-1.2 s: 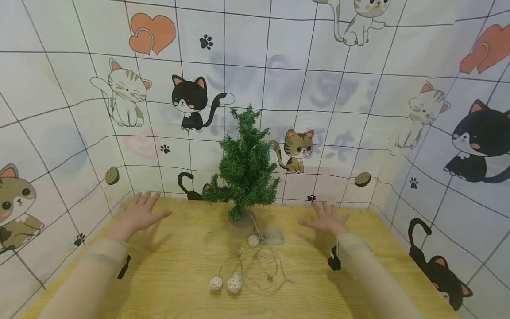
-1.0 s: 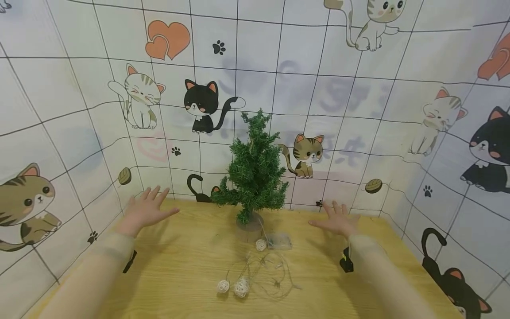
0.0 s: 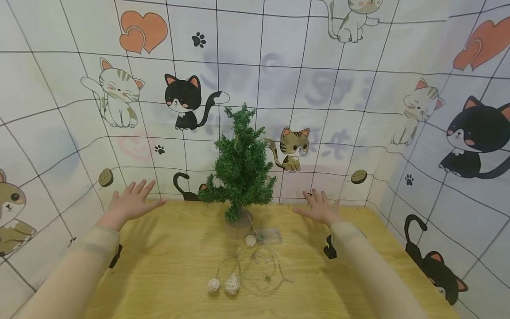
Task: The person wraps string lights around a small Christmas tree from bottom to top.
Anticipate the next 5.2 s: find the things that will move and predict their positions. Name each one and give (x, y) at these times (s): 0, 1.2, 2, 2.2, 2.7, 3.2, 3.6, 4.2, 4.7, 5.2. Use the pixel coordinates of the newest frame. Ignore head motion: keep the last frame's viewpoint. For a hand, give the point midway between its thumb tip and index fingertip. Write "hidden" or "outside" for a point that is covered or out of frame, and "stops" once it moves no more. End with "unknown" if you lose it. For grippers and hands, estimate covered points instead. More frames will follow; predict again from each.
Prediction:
right hand: (303, 200) (311, 204) (308, 206) (307, 207) (310, 200) (302, 207) (279, 230) (274, 246) (275, 245) (272, 253)

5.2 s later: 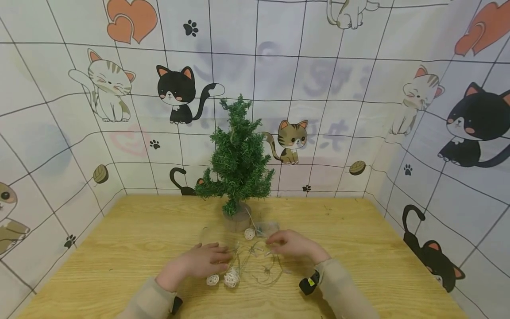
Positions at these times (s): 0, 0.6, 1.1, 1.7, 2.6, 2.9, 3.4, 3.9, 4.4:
string lights with white woven balls: (245, 255) (242, 256) (237, 257) (231, 248) (224, 249) (220, 251) (220, 255) (219, 257) (207, 264)
left hand: (234, 262) (219, 262) (195, 258) (180, 250) (199, 246) (173, 232) (113, 235) (102, 243) (99, 251)
right hand: (271, 247) (271, 245) (276, 247) (282, 248) (246, 268) (253, 266) (282, 260) (295, 255) (302, 251)

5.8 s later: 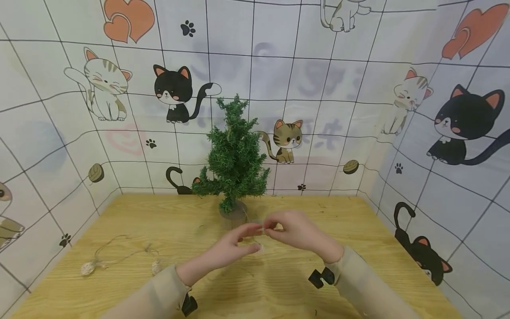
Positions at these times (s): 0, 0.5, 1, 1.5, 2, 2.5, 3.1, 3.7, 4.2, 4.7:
string lights with white woven balls: (179, 273) (221, 260) (199, 239) (182, 206) (157, 209) (157, 213) (153, 214) (160, 207) (173, 189) (181, 192)
left hand: (264, 236) (245, 239) (224, 208) unknown
right hand: (267, 232) (262, 223) (251, 219) (243, 196) (224, 195) (206, 200) (204, 204) (162, 241) (184, 248) (227, 244)

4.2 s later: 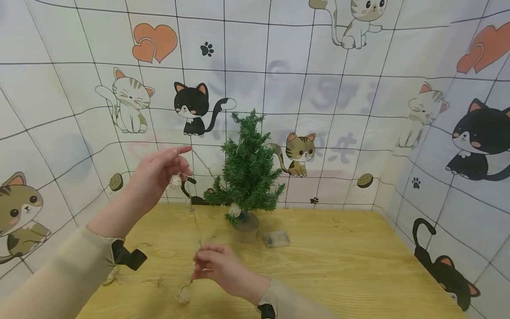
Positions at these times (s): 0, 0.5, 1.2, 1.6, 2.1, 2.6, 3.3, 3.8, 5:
string lights with white woven balls: (190, 197) (197, 199) (213, 189) (237, 188) (246, 168) (243, 180) (249, 154) (242, 157) (227, 102)
left hand: (190, 150) (168, 141) (167, 155) (183, 170) (195, 168) (192, 174) (185, 157) (214, 146) (199, 117)
right hand: (198, 256) (240, 253) (280, 234) (300, 210) (315, 149) (313, 181) (320, 150) (324, 127) (292, 108)

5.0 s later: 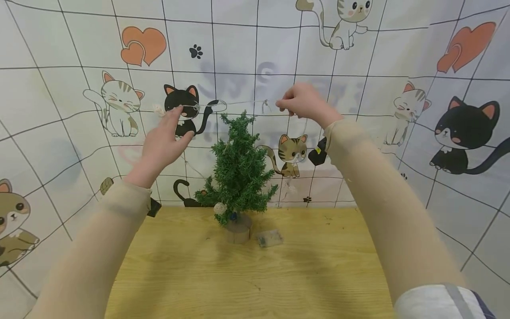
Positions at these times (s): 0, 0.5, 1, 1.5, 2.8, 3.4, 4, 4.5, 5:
string lights with white woven balls: (217, 104) (217, 103) (216, 108) (223, 107) (224, 105) (214, 133) (256, 144) (268, 148) (281, 158)
left hand: (190, 119) (194, 116) (196, 127) (194, 122) (199, 130) (207, 140) (216, 154) (218, 156) (212, 152)
right hand: (282, 108) (286, 91) (280, 99) (285, 102) (286, 80) (285, 96) (294, 123) (311, 135) (330, 140)

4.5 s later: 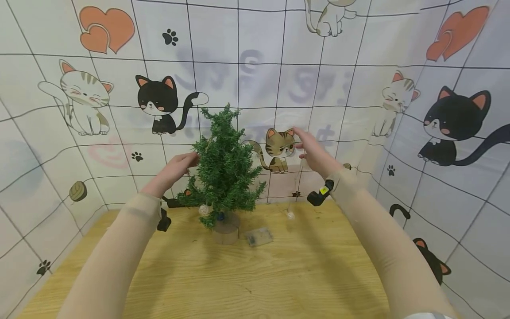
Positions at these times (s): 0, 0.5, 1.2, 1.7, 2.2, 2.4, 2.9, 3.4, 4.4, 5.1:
string lights with white woven balls: (255, 144) (269, 155) (275, 179) (252, 228) (240, 221) (239, 220) (242, 222) (251, 238) (226, 166) (220, 165)
left hand: (201, 154) (194, 150) (205, 203) (237, 243) (249, 256) (246, 263) (245, 262) (241, 227) (205, 153) (185, 156)
right hand: (299, 129) (320, 134) (303, 182) (255, 236) (241, 235) (242, 234) (243, 255) (261, 259) (293, 209) (278, 179)

